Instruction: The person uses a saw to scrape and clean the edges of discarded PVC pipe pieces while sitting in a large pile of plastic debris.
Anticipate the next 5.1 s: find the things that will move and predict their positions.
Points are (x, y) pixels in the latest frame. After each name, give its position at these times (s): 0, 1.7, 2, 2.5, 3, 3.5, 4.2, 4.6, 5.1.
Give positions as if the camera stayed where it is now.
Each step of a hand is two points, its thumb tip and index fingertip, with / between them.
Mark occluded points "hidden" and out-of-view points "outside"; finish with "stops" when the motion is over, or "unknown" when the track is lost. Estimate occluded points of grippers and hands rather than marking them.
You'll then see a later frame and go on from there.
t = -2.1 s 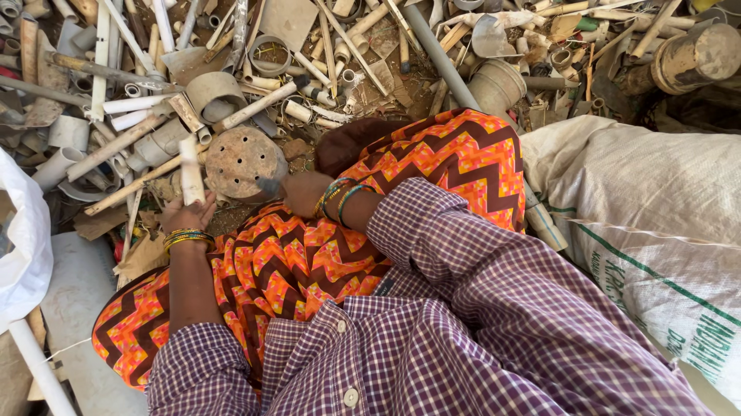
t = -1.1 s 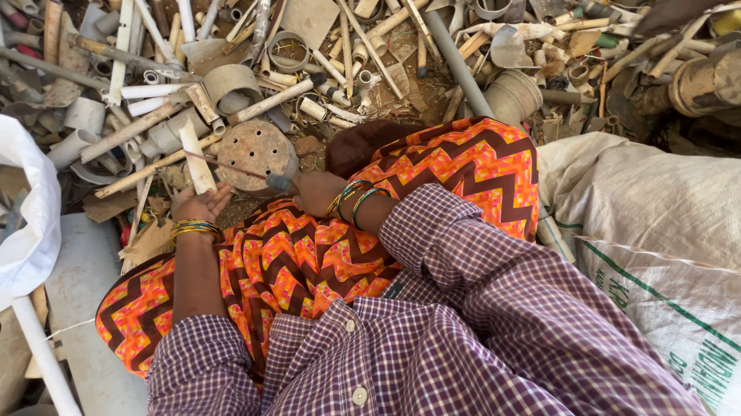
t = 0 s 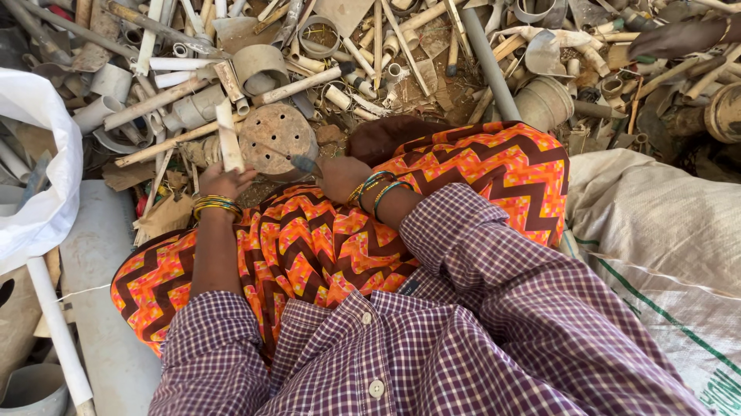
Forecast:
red-bladed hand saw with blue-wrapped handle: (286, 157) (323, 105) (307, 114) (300, 122) (277, 107) (266, 109) (285, 123) (280, 161) (287, 175)
short white PVC pipe piece: (229, 139) (68, 115) hidden hidden hidden hidden hidden hidden hidden
wide grey-beige PVC pipe ring: (261, 69) (261, 69) (261, 69) (261, 69) (261, 69) (294, 89) (249, 157) (249, 170) (251, 160)
left hand: (231, 167)/(233, 158) (100, 145)/(112, 127) (203, 159)/(199, 164) (258, 157)/(244, 142) (289, 104)/(271, 66) (287, 119)/(277, 103) (261, 168)/(255, 163) (254, 164)/(252, 163) (257, 161)/(253, 161)
right hand: (317, 186)/(322, 173) (338, 155)/(352, 160) (329, 159)/(344, 164) (316, 162)/(331, 151) (298, 150)/(307, 130) (293, 151)/(301, 132) (308, 168)/(321, 163) (316, 188)/(324, 174) (318, 197)/(320, 181)

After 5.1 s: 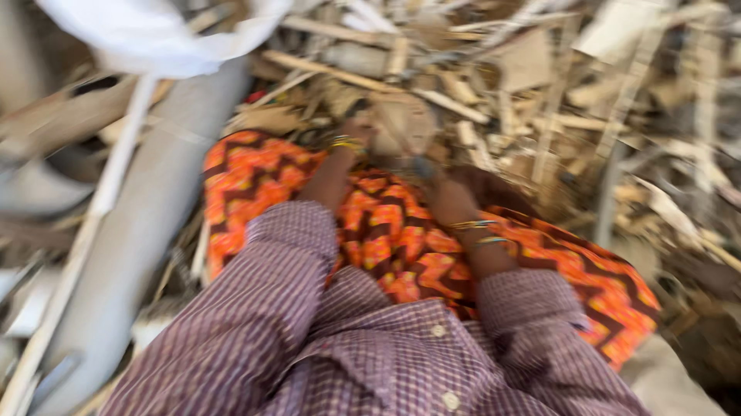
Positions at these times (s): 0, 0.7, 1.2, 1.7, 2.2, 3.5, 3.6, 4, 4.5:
red-bladed hand saw with blue-wrapped handle: (410, 154) (417, 145) (428, 144) (425, 150) (416, 152) (423, 145) stops
wide grey-beige PVC pipe ring: (391, 125) (384, 123) (386, 126) (380, 129) (373, 132) (381, 132) stops
left hand: (378, 128)/(374, 126) (377, 128)/(369, 133) (372, 131)/(371, 126) (369, 132)/(368, 130) (363, 130)/(363, 130) (374, 133)/(375, 130) stops

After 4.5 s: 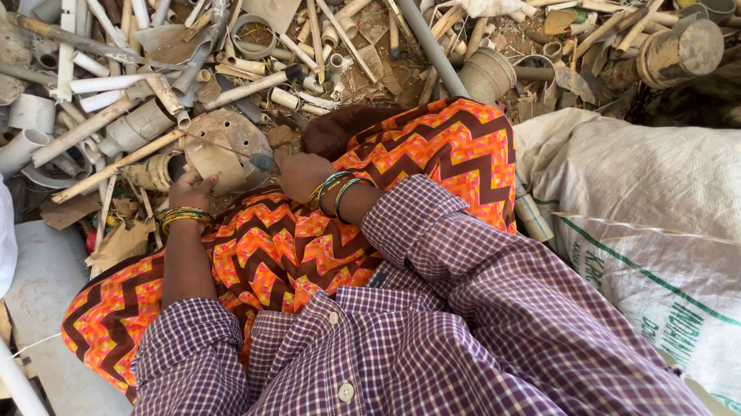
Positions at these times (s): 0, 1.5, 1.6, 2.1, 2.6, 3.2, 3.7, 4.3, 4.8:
red-bladed hand saw with blue-wrapped handle: (244, 156) (238, 137) (241, 125) (255, 132) (251, 165) (254, 155) (274, 153) (271, 139) (278, 175)
wide grey-beige PVC pipe ring: (215, 165) (208, 138) (212, 136) (219, 141) (222, 146) (225, 145) (196, 158) (201, 150) (203, 152)
left hand: (215, 176)/(214, 173) (201, 154)/(195, 153) (205, 150)/(203, 149) (208, 145)/(213, 145) (216, 148)/(215, 144) (220, 150)/(216, 144) (149, 164)/(162, 169) (150, 148)/(169, 152) (150, 147)/(173, 158)
right hand: (277, 181)/(280, 169) (270, 176)/(279, 168) (277, 174)/(285, 161) (290, 169)/(303, 153) (291, 183)/(303, 172) (292, 176)/(304, 166) (308, 162)/(317, 150) (305, 155)/(305, 138) (311, 169)/(312, 153)

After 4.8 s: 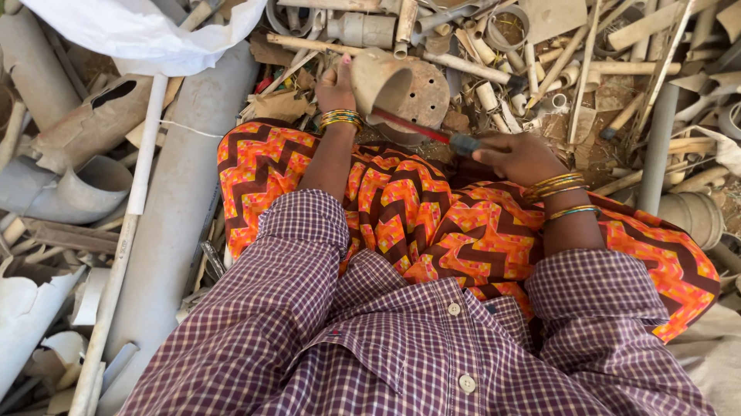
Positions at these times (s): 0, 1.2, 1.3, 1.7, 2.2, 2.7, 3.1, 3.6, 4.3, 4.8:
red-bladed hand saw with blue-wrapped handle: (442, 139) (441, 118) (450, 101) (443, 121) (444, 135) (448, 107) (443, 122) (442, 104) (428, 126) (437, 128)
wide grey-beige PVC pipe ring: (380, 84) (369, 81) (372, 77) (385, 79) (372, 93) (392, 92) (393, 87) (392, 87) (398, 76) (399, 79)
left hand: (344, 57)/(354, 76) (323, 60)/(343, 69) (323, 58)/(343, 70) (357, 62)/(359, 71) (385, 108)/(346, 71) (389, 104)/(377, 63) (392, 99)/(371, 51) (392, 94)/(373, 51) (391, 96)/(363, 54) (394, 92)/(365, 51)
right hand: (479, 150)/(485, 136) (465, 144)/(473, 123) (467, 141)/(476, 123) (468, 150)/(474, 134) (468, 157)/(474, 143) (470, 138)/(475, 115) (465, 144)/(466, 128) (462, 142)/(466, 129) (465, 148)/(470, 135) (478, 148)/(480, 133)

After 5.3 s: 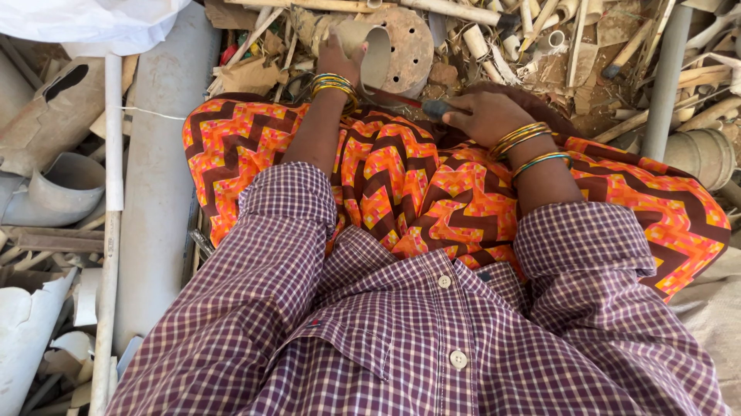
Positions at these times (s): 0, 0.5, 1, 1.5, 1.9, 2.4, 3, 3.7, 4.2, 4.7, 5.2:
red-bladed hand saw with blue-wrapped handle: (415, 103) (430, 79) (432, 88) (417, 100) (444, 76) (441, 96) (422, 72) (404, 57) (413, 32) (383, 66) (403, 61)
wide grey-beige PVC pipe ring: (364, 57) (365, 55) (372, 58) (375, 59) (375, 56) (374, 58) (361, 49) (326, 29) (333, 31) (341, 31) (366, 34)
left hand: (366, 48)/(328, 27) (370, 73)/(332, 26) (372, 55)/(346, 27) (375, 58)/(352, 27) (373, 57)/(350, 27) (373, 56)/(349, 27) (350, 47)/(325, 32) (299, 44)/(315, 55) (290, 51)/(322, 53) (298, 49)/(332, 52) (354, 62)/(371, 63)
right hand: (446, 121)/(447, 106) (449, 110)/(454, 93) (455, 111)/(457, 93) (450, 112)/(454, 101) (464, 113)/(467, 101) (467, 116)/(468, 101) (453, 107)/(459, 78) (432, 110)/(442, 87) (427, 102)/(445, 86) (417, 115)/(429, 95) (411, 109)/(429, 108)

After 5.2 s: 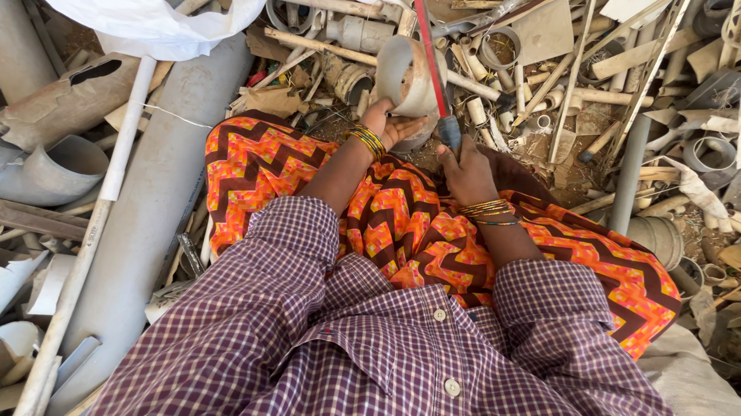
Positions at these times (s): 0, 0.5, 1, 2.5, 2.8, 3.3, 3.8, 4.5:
red-bladed hand saw with blue-wrapped handle: (442, 106) (439, 109) (430, 116) (478, 101) (445, 121) (491, 107) (482, 107) (473, 117)
wide grey-beige PVC pipe ring: (410, 76) (404, 79) (395, 76) (404, 69) (390, 79) hidden hidden hidden
left hand: (394, 97)/(407, 102) (393, 102)/(403, 100) (389, 99)/(396, 97) (394, 96)/(399, 95) (378, 90)/(386, 93) outside (351, 99)/(335, 74) (336, 76)/(337, 44)
right hand: (441, 148)/(456, 152) (436, 149)/(452, 139) (443, 145)/(431, 156) (458, 143)/(482, 129) (445, 158)/(464, 145) (465, 146)/(480, 147) (461, 147)/(471, 146) (453, 156)/(467, 160)

